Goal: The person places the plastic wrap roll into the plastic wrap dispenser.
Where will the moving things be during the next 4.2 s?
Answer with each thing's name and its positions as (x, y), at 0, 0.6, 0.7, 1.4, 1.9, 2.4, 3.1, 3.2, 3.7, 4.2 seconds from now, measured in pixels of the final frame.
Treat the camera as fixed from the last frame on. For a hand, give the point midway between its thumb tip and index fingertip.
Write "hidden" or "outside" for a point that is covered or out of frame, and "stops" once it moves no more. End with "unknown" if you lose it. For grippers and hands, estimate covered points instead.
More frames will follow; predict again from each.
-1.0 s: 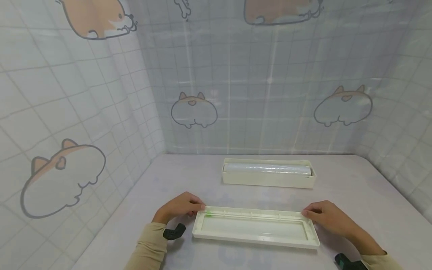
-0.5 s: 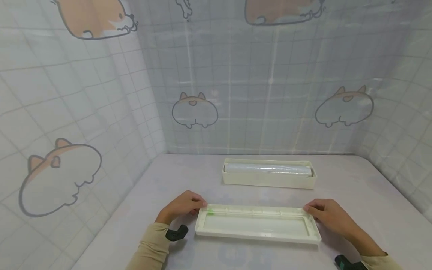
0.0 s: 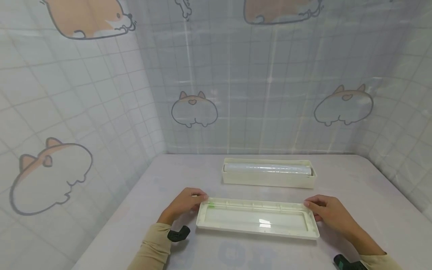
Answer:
white dispenser lid with green label: (258, 218) (255, 212) (255, 211) (254, 205) (257, 204) (261, 197) (269, 170) (269, 168) (272, 163) (273, 163)
left hand: (201, 200) (197, 198) (197, 197) (196, 187) (198, 189) (201, 186) (209, 163) (211, 162) (213, 160) (215, 161)
right hand: (300, 205) (303, 200) (304, 199) (304, 196) (307, 192) (313, 188) (321, 168) (322, 167) (320, 163) (319, 163)

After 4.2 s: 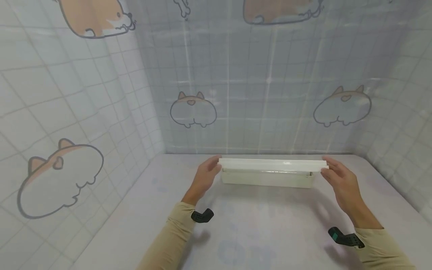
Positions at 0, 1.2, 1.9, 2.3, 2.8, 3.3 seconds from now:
left hand: (214, 161) (217, 168) stops
right hand: (318, 164) (311, 167) (307, 167) (307, 167) (310, 166) (311, 167)

